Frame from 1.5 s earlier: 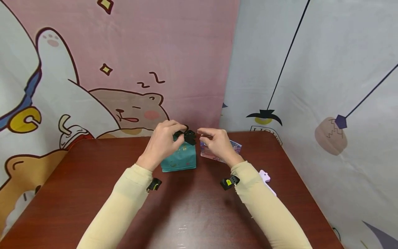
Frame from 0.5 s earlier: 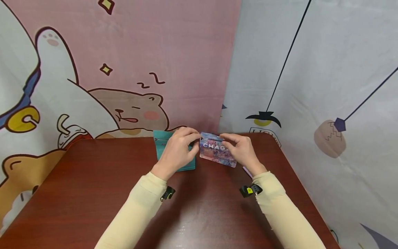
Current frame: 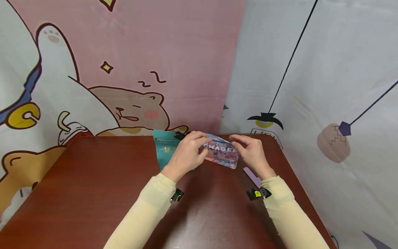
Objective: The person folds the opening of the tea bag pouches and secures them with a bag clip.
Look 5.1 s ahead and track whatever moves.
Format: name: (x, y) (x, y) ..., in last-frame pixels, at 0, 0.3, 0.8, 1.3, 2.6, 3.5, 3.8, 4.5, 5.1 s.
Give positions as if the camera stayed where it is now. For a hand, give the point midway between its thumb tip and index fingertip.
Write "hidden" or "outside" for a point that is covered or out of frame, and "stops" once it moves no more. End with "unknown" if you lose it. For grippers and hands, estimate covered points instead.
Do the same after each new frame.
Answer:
left hand: (214, 144) (219, 145) (224, 145) (226, 141) (227, 139) (227, 142) (228, 143) (231, 144) (227, 142)
right hand: (236, 140) (243, 141) (246, 144) (242, 144) (240, 148) (239, 149) (236, 148) stops

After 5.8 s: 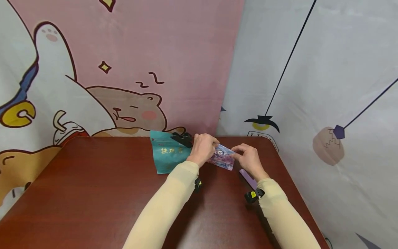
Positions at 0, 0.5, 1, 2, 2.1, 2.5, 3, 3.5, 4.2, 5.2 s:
lilac plastic bag clip: (252, 182) (252, 182) (252, 182) (252, 182) (252, 182) (255, 186) (255, 186) (255, 183) (256, 174) (256, 166)
right hand: (236, 153) (237, 154) (240, 156) (255, 174) (257, 175) (261, 180) (263, 183) (263, 180) (262, 169) (265, 162)

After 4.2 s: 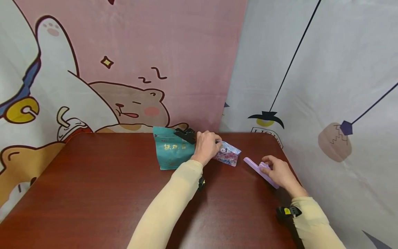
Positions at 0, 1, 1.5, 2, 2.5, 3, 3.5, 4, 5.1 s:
lilac plastic bag clip: (262, 172) (262, 163) (260, 160) (258, 158) (257, 157) (256, 157) (255, 157) (254, 157) (249, 155)
right hand: (266, 166) (269, 158) (269, 157) (266, 155) (265, 154) (264, 153) (263, 153) (261, 153) (256, 152)

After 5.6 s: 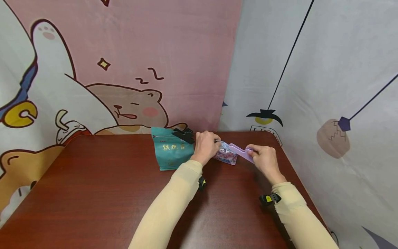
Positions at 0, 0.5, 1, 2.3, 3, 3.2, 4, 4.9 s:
lilac plastic bag clip: (246, 153) (243, 152) (242, 151) (239, 147) (241, 147) (241, 147) (237, 146) (237, 144)
right hand: (253, 150) (250, 149) (249, 148) (248, 145) (251, 146) (250, 146) (247, 144) (246, 143)

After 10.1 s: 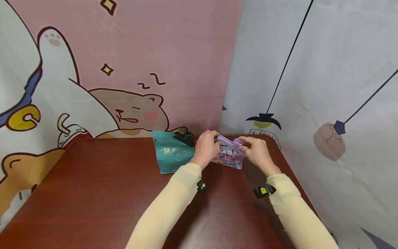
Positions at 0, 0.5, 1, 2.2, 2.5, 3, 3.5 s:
left hand: (224, 139) (225, 141) (224, 147) (203, 165) (193, 169) (174, 172) (155, 166)
right hand: (243, 143) (243, 143) (244, 144) (242, 154) (243, 156) (245, 158) (251, 159)

